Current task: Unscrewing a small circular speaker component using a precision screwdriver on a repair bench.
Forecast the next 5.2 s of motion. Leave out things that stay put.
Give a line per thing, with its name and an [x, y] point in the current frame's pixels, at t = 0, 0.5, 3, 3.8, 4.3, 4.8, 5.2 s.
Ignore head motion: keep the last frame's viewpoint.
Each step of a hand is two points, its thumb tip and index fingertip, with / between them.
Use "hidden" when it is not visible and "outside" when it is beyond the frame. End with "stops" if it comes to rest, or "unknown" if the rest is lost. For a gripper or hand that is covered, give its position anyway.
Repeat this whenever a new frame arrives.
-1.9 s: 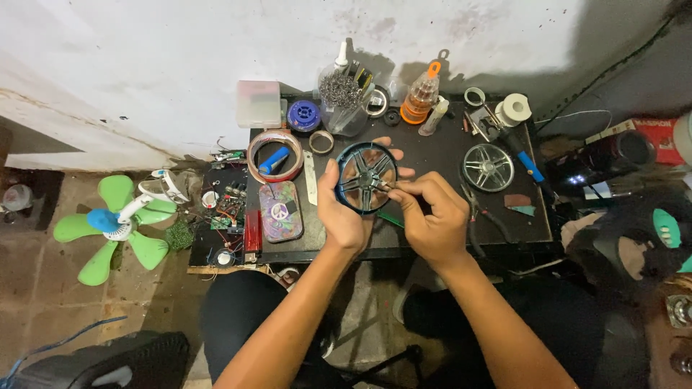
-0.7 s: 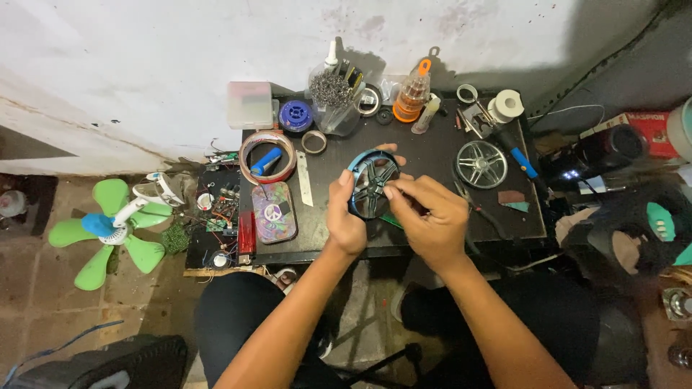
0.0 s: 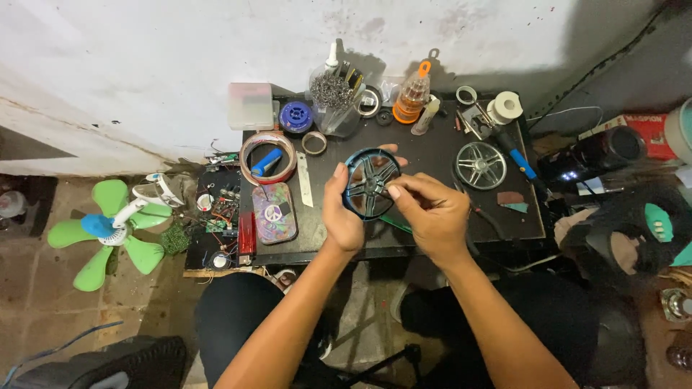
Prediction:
blue-rimmed spoked speaker grille: [371, 185] [364, 177] [402, 164] [347, 148] [334, 146] [346, 149] [359, 152]
screwdriver with clear and red handle: hidden hidden hidden hidden [428, 176] [470, 170] [442, 188]
left hand: [339, 165]/[389, 146] [331, 161]/[381, 142] [356, 140]/[432, 124] [297, 140]/[346, 92] [289, 141]/[331, 92] [304, 143]/[348, 100] [319, 146]/[367, 104]
right hand: [390, 186]/[388, 184] [379, 199]/[379, 206] outside [404, 159]/[408, 183] [426, 151]/[406, 146] [444, 157]/[423, 153] [415, 168]/[401, 164]

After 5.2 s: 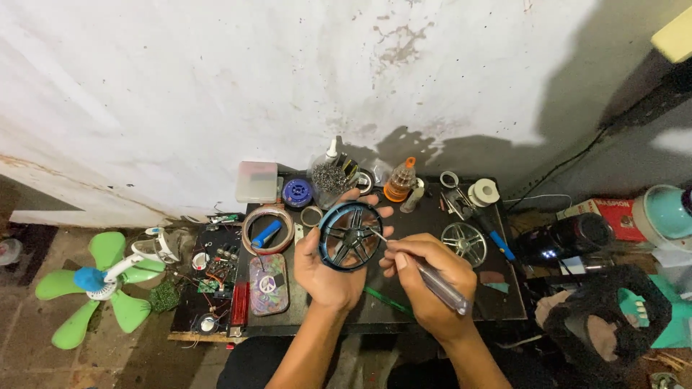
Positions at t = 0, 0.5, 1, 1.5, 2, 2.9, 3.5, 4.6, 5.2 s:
blue-rimmed spoked speaker grille: [351, 234] [353, 236] [356, 240] [356, 241] [358, 242] stops
screwdriver with clear and red handle: [422, 272] [417, 270] [425, 262] [430, 256] [429, 263] [437, 258] [440, 256] [432, 247] [431, 244]
left hand: [317, 229]/[360, 193] [325, 232]/[362, 194] [330, 233]/[369, 202] [322, 233]/[367, 200] [333, 239]/[368, 199] [335, 237]/[382, 208] [337, 234]/[383, 208] [331, 232]/[374, 204] [331, 231]/[374, 204]
right hand: [399, 254]/[387, 248] [394, 253]/[385, 242] [395, 250]/[386, 244] [396, 245]/[388, 244] [410, 247]/[389, 243] [430, 242]/[405, 253] [430, 240]/[405, 252] [429, 232]/[404, 245] [428, 229]/[403, 243]

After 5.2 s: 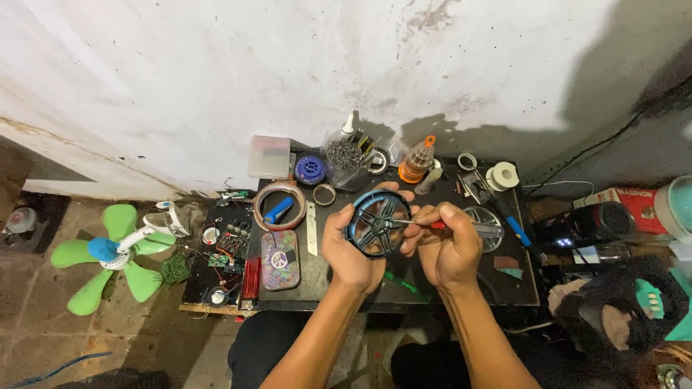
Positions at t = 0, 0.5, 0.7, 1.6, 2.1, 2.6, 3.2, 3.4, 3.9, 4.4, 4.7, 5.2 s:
screwdriver with clear and red handle: [448, 226] [446, 222] [445, 223] [457, 231] [451, 238] [452, 233] [448, 226] [449, 225] [448, 223] [450, 221] [468, 227] [462, 238]
right hand: [446, 210]/[419, 224] [445, 208]/[417, 219] [443, 207]/[416, 218] [449, 212]/[421, 223] [443, 216]/[417, 230] [444, 213]/[420, 228] [443, 208]/[420, 222] [443, 208]/[419, 221] [444, 208]/[420, 220] [451, 203]/[424, 216] [476, 205]/[438, 219] [452, 217]/[426, 231]

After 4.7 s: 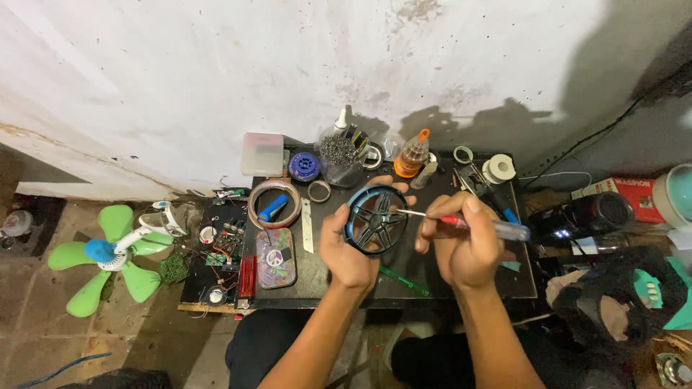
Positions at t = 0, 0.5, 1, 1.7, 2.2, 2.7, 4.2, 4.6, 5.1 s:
screwdriver with clear and red handle: [463, 223] [456, 234] [455, 229] [452, 224] [452, 222] [451, 222] [461, 241] [425, 260] [418, 262]
left hand: [343, 207]/[388, 178] [344, 211]/[388, 179] [343, 211]/[392, 179] [347, 210]/[395, 183] [348, 210]/[398, 184] [347, 209]/[396, 184] [351, 221]/[380, 178] [348, 225]/[370, 176] [351, 227]/[365, 177]
right hand: [470, 201]/[432, 215] [446, 213]/[420, 228] [443, 209]/[416, 225] [445, 205]/[419, 224] [446, 203]/[422, 223] [447, 203]/[421, 221] [439, 221]/[421, 228] [398, 235]/[390, 245] [393, 231]/[387, 241]

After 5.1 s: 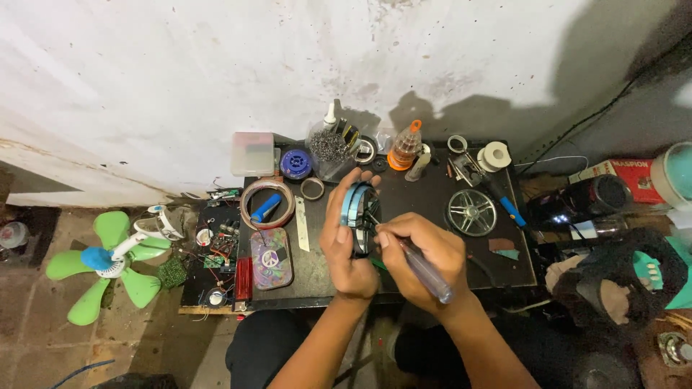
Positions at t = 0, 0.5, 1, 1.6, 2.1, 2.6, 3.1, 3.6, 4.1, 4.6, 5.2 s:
blue-rimmed spoked speaker grille: [360, 218] [353, 217] [353, 218] [353, 218] [353, 219] [361, 218] [368, 215] [362, 212] [369, 213] [366, 213] [355, 204]
screwdriver with clear and red handle: [411, 258] [379, 273] [380, 269] [380, 266] [388, 262] [416, 254] [421, 250] [411, 248] [442, 215] [441, 217] [444, 192]
left hand: [341, 227]/[354, 174] [338, 227]/[353, 185] [341, 224]/[353, 184] [340, 224]/[352, 185] [343, 227]/[347, 182] [351, 224]/[369, 180] [359, 215]/[379, 179] [354, 210]/[374, 177] [359, 199]/[393, 180] [353, 192]/[387, 175] [329, 184]/[372, 167]
right hand: [384, 229]/[379, 238] [364, 244]/[365, 241] [365, 242]/[366, 238] [366, 239]/[369, 235] [366, 232]/[367, 235] [378, 215]/[375, 208] [382, 212]/[379, 210] [377, 212]/[373, 211] [388, 216]/[386, 217] [381, 216]/[378, 215] [400, 220]/[395, 220]

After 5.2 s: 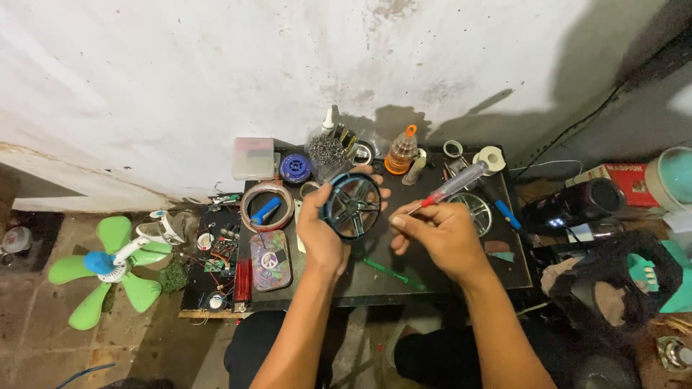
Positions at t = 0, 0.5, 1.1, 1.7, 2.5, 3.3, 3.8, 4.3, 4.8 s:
blue-rimmed spoked speaker grille: [353, 205] [340, 201] [336, 205] [335, 204] [334, 202] [335, 202] [340, 207] [348, 209] [348, 209]
screwdriver with clear and red handle: [439, 193] [446, 189] [419, 216] [396, 224] [396, 224] [388, 217] [429, 185] [444, 227] [437, 228]
left hand: [327, 185]/[369, 170] [307, 182]/[356, 160] [296, 186]/[354, 160] [297, 184]/[351, 158] [296, 186]/[348, 156] [297, 185]/[347, 157] [301, 193]/[354, 160] [310, 203]/[360, 164] [311, 206]/[360, 163]
right hand: [396, 221]/[392, 221] [404, 213]/[401, 214] [427, 250]/[431, 258] [430, 247]/[430, 253] [416, 248]/[430, 253] [398, 234]/[413, 231] [401, 203]/[406, 198] [399, 215]/[413, 216] [394, 212]/[408, 215]

